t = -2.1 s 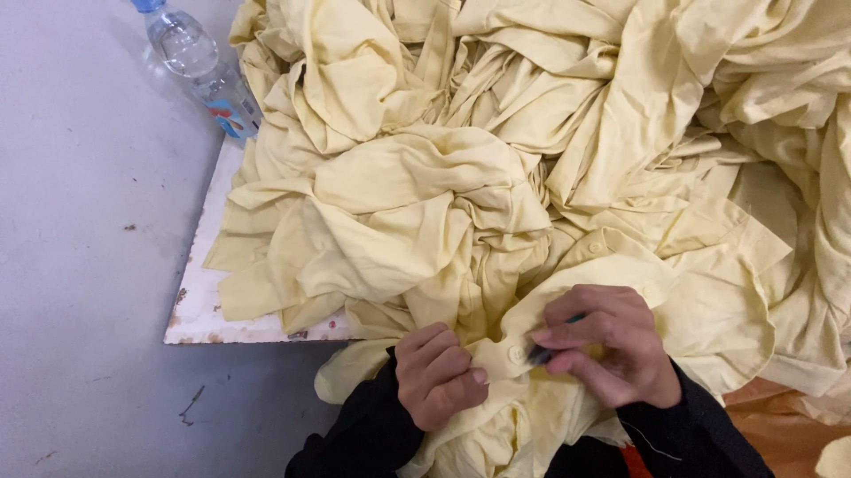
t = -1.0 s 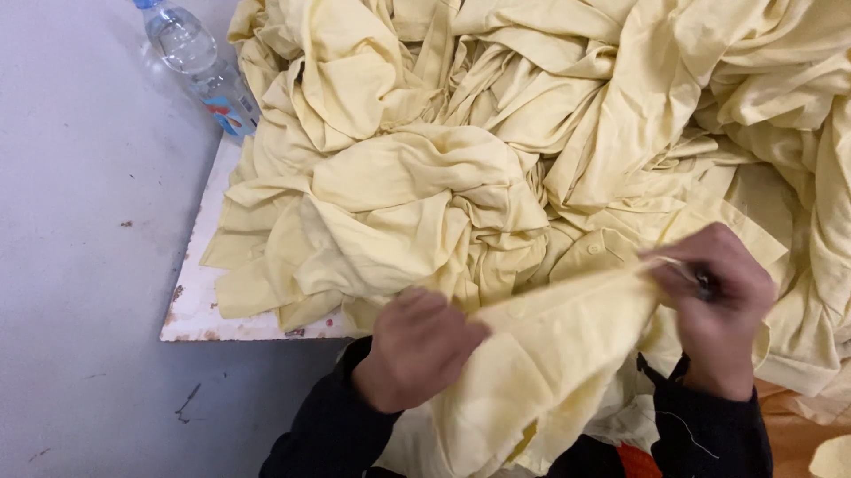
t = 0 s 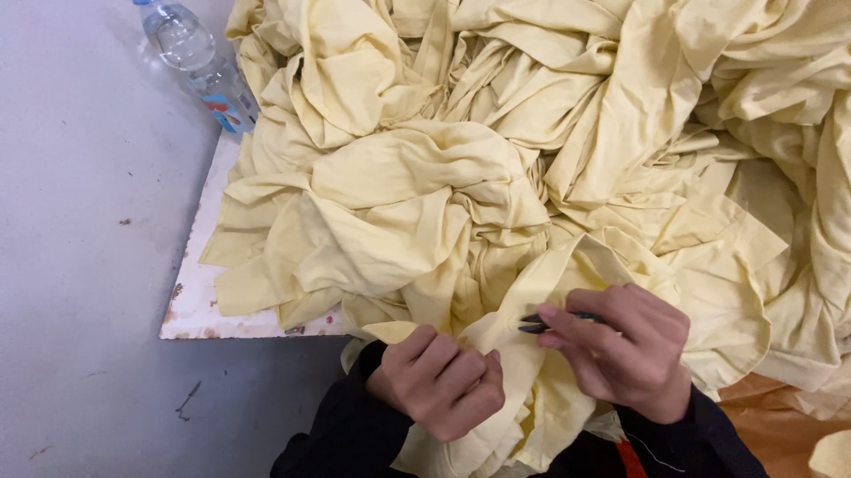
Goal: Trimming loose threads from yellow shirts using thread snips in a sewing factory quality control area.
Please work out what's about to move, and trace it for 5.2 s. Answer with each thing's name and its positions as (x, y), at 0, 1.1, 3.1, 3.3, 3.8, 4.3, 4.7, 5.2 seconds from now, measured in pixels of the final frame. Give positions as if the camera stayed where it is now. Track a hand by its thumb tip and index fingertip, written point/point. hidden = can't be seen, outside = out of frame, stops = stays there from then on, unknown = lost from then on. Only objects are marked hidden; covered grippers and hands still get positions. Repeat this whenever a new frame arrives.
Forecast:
black thread snips: (556, 323) (631, 288) (596, 437) (592, 443) (551, 456) (550, 406) (579, 398) (528, 463)
yellow shirt: (552, 352) (537, 353) (497, 203) (485, 206) (511, 245) (516, 261) (489, 263) (466, 277)
left hand: (496, 341)/(469, 384) (480, 350)/(471, 350) (265, 126)/(264, 124) (277, 156)/(249, 144) (434, 398)/(461, 396) (387, 393)/(399, 374) (345, 379)/(352, 357) (384, 395)/(371, 436)
right hand: (537, 333)/(540, 311) (587, 272)/(584, 284) (555, 445)/(529, 429) (545, 454)/(526, 417) (525, 458)/(499, 443) (507, 396)/(503, 377) (542, 383)/(537, 366) outside/(483, 426)

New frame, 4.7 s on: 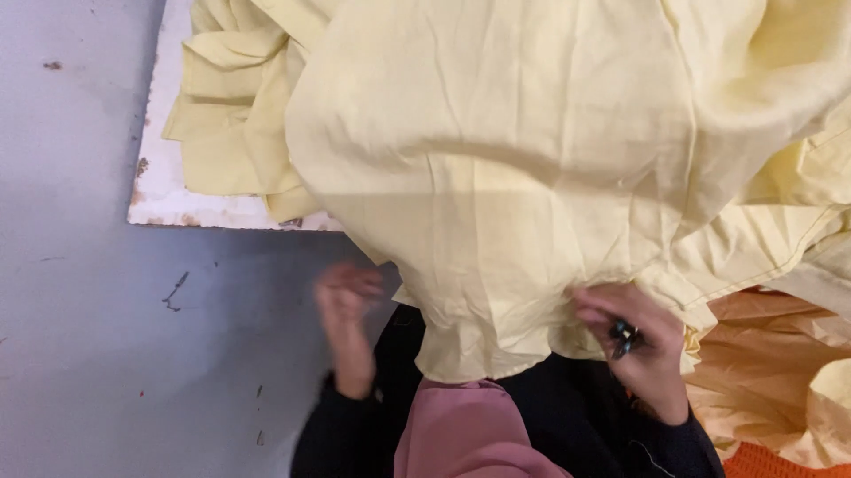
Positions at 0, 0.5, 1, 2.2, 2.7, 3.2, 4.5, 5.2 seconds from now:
black thread snips: (624, 336) (558, 404) (631, 272) (718, 242) (722, 245) outside (756, 228) (795, 215)
yellow shirt: (532, 166) (507, 181) (528, 107) (551, 82) (545, 89) (562, 94) (514, 81) (509, 103)
left hand: (344, 294)/(351, 268) (393, 319)/(375, 362) (542, 280)/(480, 145) (484, 158)/(490, 80) (368, 107)/(385, 190) (138, 151)/(187, 193) (665, 241)/(636, 229) (218, 63)/(179, 132)
right hand: (578, 316)/(575, 296) (506, 417)/(509, 360) (565, 246)/(567, 224) (640, 230)/(627, 233) (650, 264)/(644, 233) (810, 180)/(832, 196) (653, 222)/(655, 229) (715, 223)/(735, 183)

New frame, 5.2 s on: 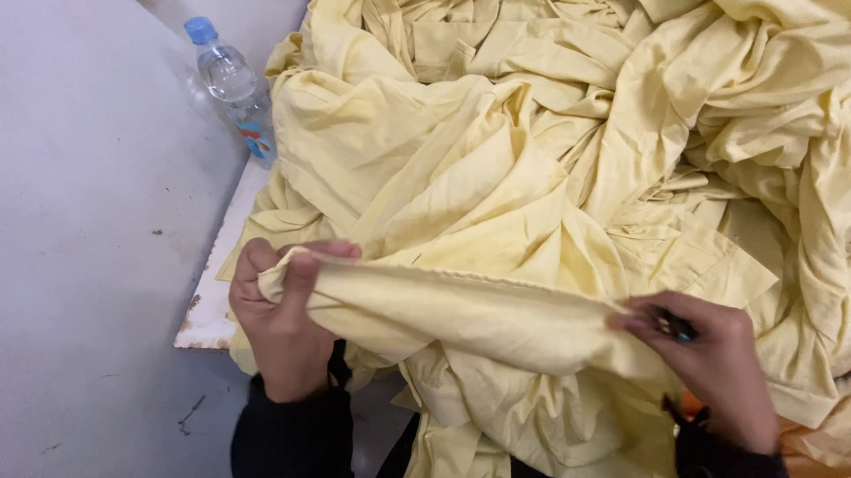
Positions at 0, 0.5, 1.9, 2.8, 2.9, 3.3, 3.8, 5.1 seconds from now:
black thread snips: (669, 324) (680, 376) (743, 365) (651, 334) (665, 328) (706, 320) (561, 289) (672, 378)
yellow shirt: (459, 259) (467, 257) (456, 266) (458, 269) (449, 265) (434, 257) (431, 247) (428, 240)
left hand: (308, 250)/(279, 281) (470, 319)/(420, 290) (342, 314)/(313, 347) (373, 269)/(386, 263) (361, 275)/(368, 290) (360, 262)/(361, 277) (372, 264)/(372, 274) (592, 369)/(592, 313)
right hand: (621, 332)/(627, 303) (653, 335)/(668, 331) (688, 378)/(684, 378) (609, 339)/(600, 316) (618, 327)/(617, 306) (661, 298)/(653, 293) (533, 266)/(521, 273) (606, 360)/(600, 348)

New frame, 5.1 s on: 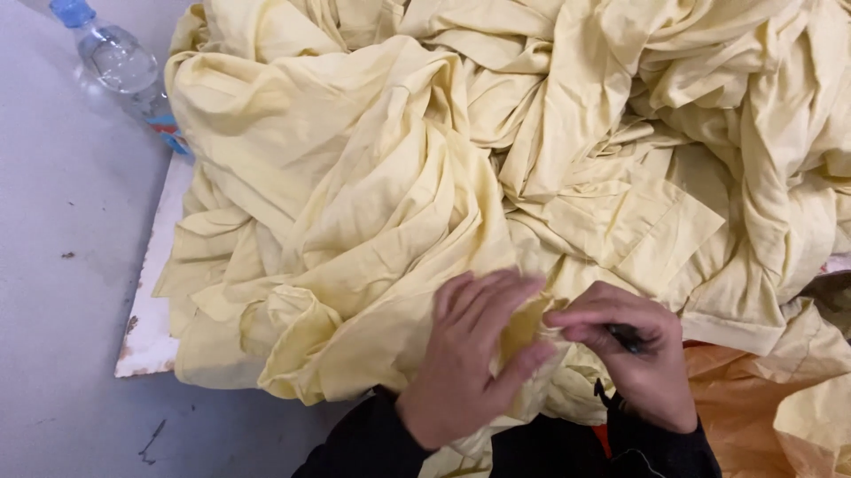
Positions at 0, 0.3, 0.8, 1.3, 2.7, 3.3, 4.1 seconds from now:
black thread snips: (629, 339) (689, 330) (702, 359) (528, 275) hidden (671, 286) (657, 196)
yellow shirt: (366, 226) (370, 230) (379, 252) (379, 254) (541, 176) (487, 238) (483, 221)
left hand: (547, 345)/(545, 283) (536, 324)/(526, 338) (403, 310)/(351, 271) (367, 344)/(350, 326) (18, 42)/(66, 18) (415, 270)/(407, 201) (354, 187)/(330, 132)
right hand: (564, 328)/(557, 317) (620, 303)/(617, 303) outside/(797, 392) (492, 273)/(490, 211) outside (604, 270)/(619, 223) (642, 170)/(644, 165)

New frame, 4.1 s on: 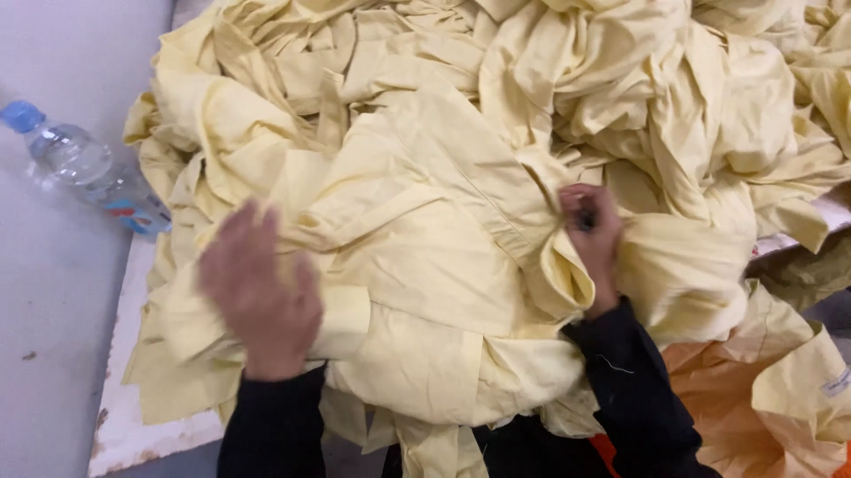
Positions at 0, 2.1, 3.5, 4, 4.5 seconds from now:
yellow shirt: (439, 259) (461, 253) (522, 181) (707, 354) hidden
left hand: (307, 252)/(278, 207) (296, 213)/(258, 220) (515, 132)/(545, 102) (622, 453)/(646, 404) (463, 228)/(458, 199)
right hand: (567, 194)/(568, 190) (611, 51)/(600, 58) (506, 126)/outside unknown

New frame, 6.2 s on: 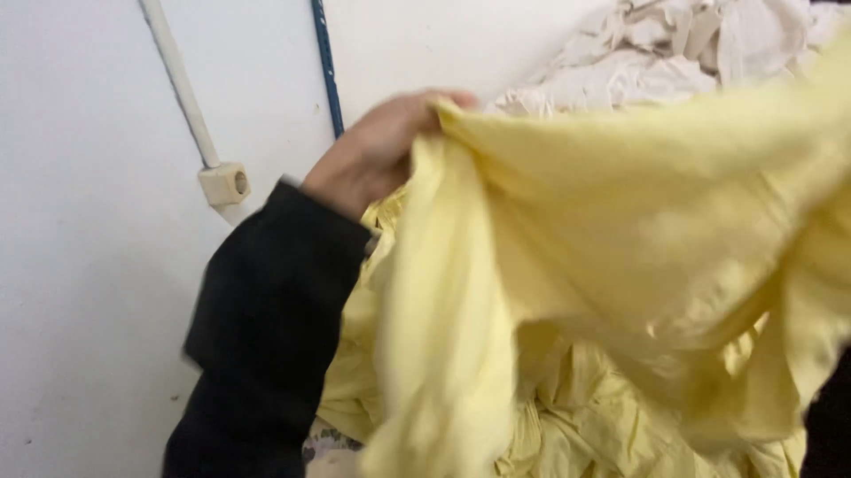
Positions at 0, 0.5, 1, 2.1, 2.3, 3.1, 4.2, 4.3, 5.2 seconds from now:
black thread snips: hidden (688, 263) (637, 365) outside outside outside outside outside outside
yellow shirt: (598, 239) (526, 251) (512, 274) (511, 352) (507, 359) (505, 365) (520, 392) stops
left hand: (456, 105)/(476, 109) (461, 247)/(433, 207) (538, 410)/(525, 368) outside outside outside outside outside outside

